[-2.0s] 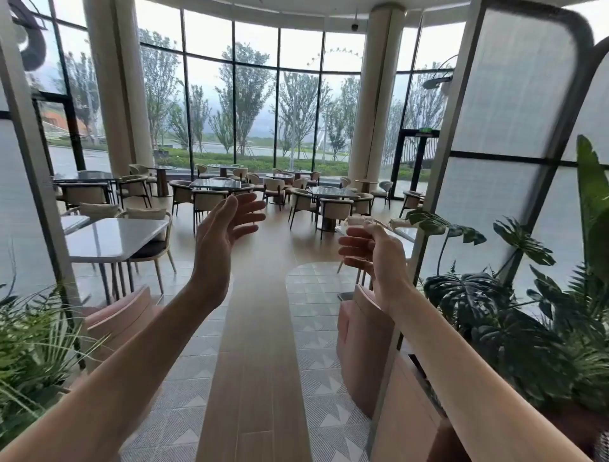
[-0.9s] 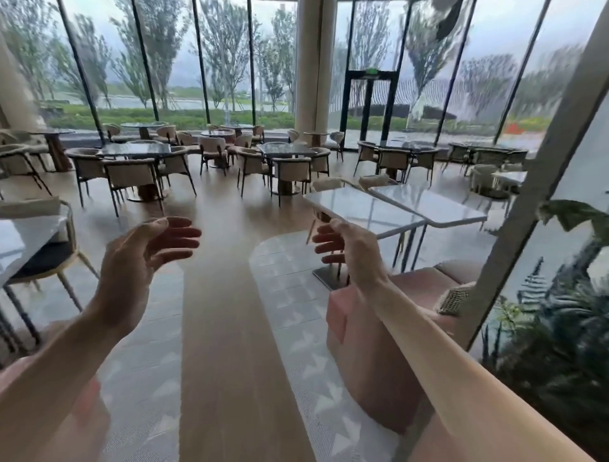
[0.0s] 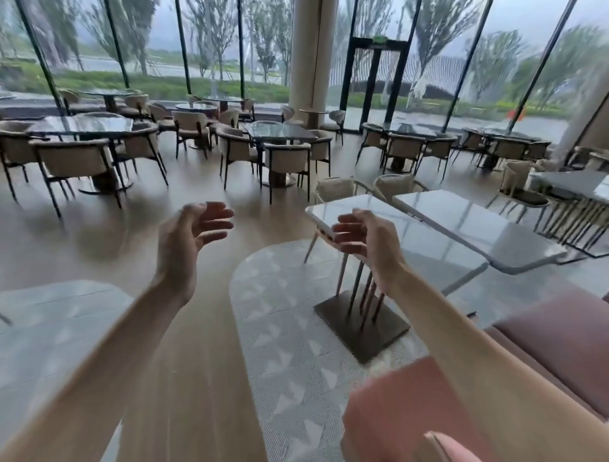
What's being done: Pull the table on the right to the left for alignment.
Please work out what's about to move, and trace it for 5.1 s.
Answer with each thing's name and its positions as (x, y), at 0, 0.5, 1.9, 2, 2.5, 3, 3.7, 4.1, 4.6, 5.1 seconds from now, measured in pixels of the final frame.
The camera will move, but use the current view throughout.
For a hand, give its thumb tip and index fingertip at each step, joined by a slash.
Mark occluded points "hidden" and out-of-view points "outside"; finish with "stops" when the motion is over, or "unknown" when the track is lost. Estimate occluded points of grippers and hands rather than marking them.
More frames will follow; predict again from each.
gray marble-top table: (402, 238) (402, 238) (402, 238) (402, 238) (387, 243) (390, 240) (390, 238) (391, 237) stops
left hand: (203, 209)/(229, 208) (285, 118)/(296, 121) (322, 203)/(324, 206) (321, 212)/(324, 211) (322, 216)/(322, 212) (328, 212)/(329, 210) (330, 210)/(332, 208) (331, 209)/(334, 207) (333, 208)/(335, 206) (338, 205)/(340, 206)
right hand: (354, 213)/(335, 224) (372, 121)/(360, 129) (336, 211)/(339, 219) (334, 221)/(343, 226) (342, 228)/(349, 230) (345, 226)/(353, 229) (346, 223)/(353, 227) stops

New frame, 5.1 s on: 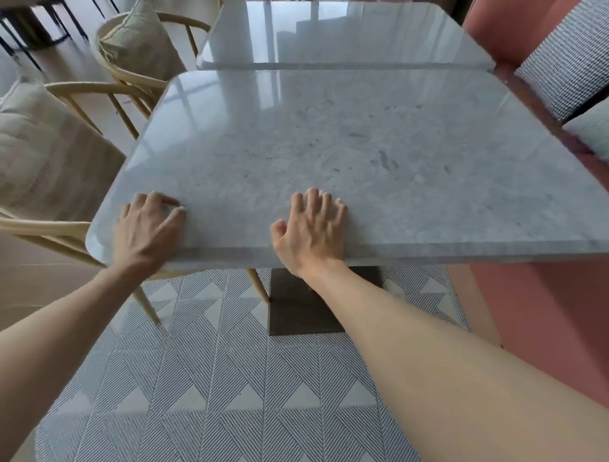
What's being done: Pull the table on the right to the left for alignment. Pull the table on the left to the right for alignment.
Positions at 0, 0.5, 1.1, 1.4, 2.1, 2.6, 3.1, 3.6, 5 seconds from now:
gray marble-top table: (341, 152) (348, 167) (348, 167) (348, 167) (348, 167) (348, 167) (348, 167) (348, 167) (359, 160)
left hand: (184, 209)/(180, 202) outside outside outside outside (416, 85)/(408, 78) (478, 135)/(480, 122) (541, 138)/(536, 132) (557, 159)/(530, 173)
right hand: (282, 219)/(299, 209) outside outside outside outside (403, 1)/(404, 6) (449, 82)/(449, 91) (493, 80)/(496, 84) (491, 87)/(480, 106)

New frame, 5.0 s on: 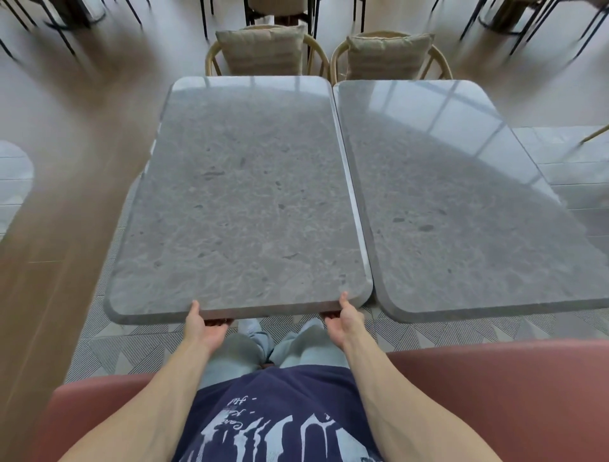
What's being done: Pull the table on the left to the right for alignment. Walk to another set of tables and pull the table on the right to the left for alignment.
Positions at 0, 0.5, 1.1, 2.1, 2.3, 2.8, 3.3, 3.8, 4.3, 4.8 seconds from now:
left hand: (201, 297)/(218, 303) (201, 303)/(217, 305) (201, 309)/(215, 311) (193, 279)/(196, 275) (192, 251)/(198, 246) (169, 189)/(177, 188) (143, 190)/(149, 196) (103, 133)/(112, 143) outside outside
right hand: (338, 293)/(334, 299) (341, 299)/(337, 303) (341, 306)/(338, 308) (305, 258)/(295, 267) (264, 233)/(255, 241) (224, 172)/(215, 181) (156, 178)/(149, 180) (119, 139)/(111, 138) outside outside

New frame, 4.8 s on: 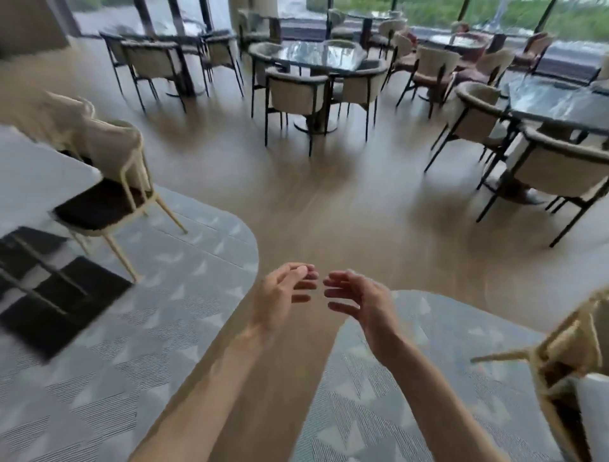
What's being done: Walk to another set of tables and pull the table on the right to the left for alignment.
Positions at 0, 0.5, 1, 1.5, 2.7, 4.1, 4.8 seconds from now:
left hand: (303, 273)/(316, 276) (174, 178)/(188, 176) (137, 97)/(148, 95) (139, 53)/(149, 55) (97, 14)/(102, 15) outside outside
right hand: (351, 277)/(331, 283) (214, 156)/(204, 168) (161, 81)/(155, 86) (157, 47)/(152, 51) (113, 12)/(110, 14) outside outside

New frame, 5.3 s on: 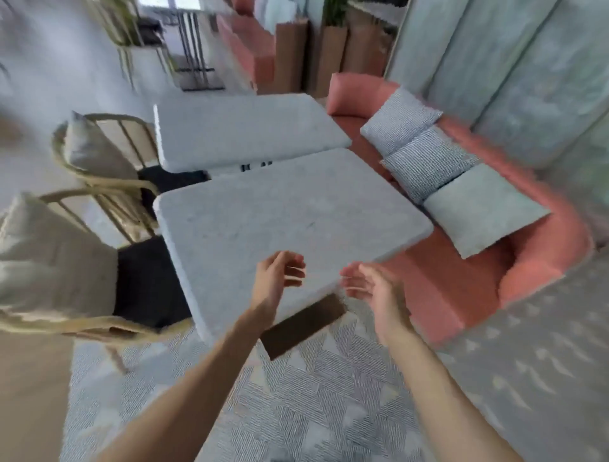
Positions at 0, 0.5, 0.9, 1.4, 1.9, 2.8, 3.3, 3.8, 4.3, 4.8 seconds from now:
gray marble-top table: (285, 221) (285, 221) (302, 227) (305, 228) (307, 229) (286, 218) (283, 223) (284, 221) (288, 217) (288, 222)
left hand: (292, 261)/(305, 265) (246, 297)/(251, 290) (242, 307)/(230, 295) (243, 313)/(230, 298) (239, 307)/(228, 299) (198, 281)/(193, 272) (194, 280)/(188, 270) (195, 278)/(187, 270) (236, 281)/(226, 278) (336, 248)/(321, 234)
right hand: (360, 270)/(347, 270) (315, 289)/(310, 294) (279, 290)/(280, 280) (284, 290)/(282, 279) (282, 288)/(281, 280) (242, 272)/(246, 264) (238, 272)/(243, 263) (240, 269)/(244, 261) (264, 270)/(262, 263) (386, 239)/(385, 234)

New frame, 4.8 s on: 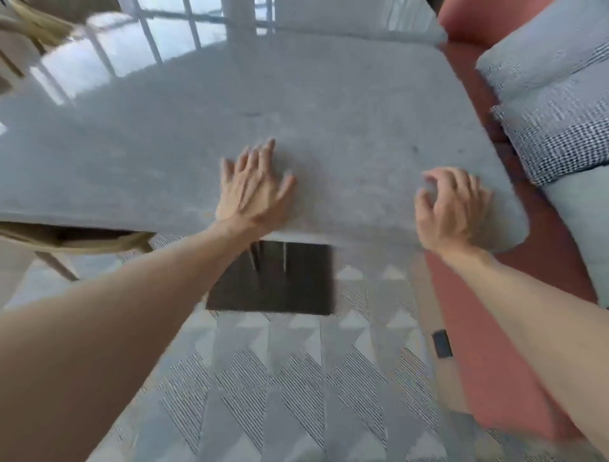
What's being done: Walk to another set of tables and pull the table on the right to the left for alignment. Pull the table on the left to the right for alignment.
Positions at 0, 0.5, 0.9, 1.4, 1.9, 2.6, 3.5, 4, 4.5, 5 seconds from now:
gray marble-top table: (243, 116) (231, 101) (238, 100) (233, 99) (242, 136) (242, 136) (242, 136) (242, 136) (246, 136) (235, 143)
left hand: (291, 170)/(272, 137) (284, 160)/(272, 145) (295, 157)/(279, 141) (296, 157)/(278, 139) outside outside (354, 73)/(360, 74) (451, 115)/(457, 108) (482, 115)/(488, 117) (480, 120)/(459, 134)
right hand: (422, 188)/(426, 178) (418, 178)/(424, 167) (428, 169)/(431, 158) (433, 168)/(434, 160) outside outside (380, 0)/(388, 9) (441, 56)/(455, 40) (456, 70)/(465, 87) (442, 43)/(432, 72)

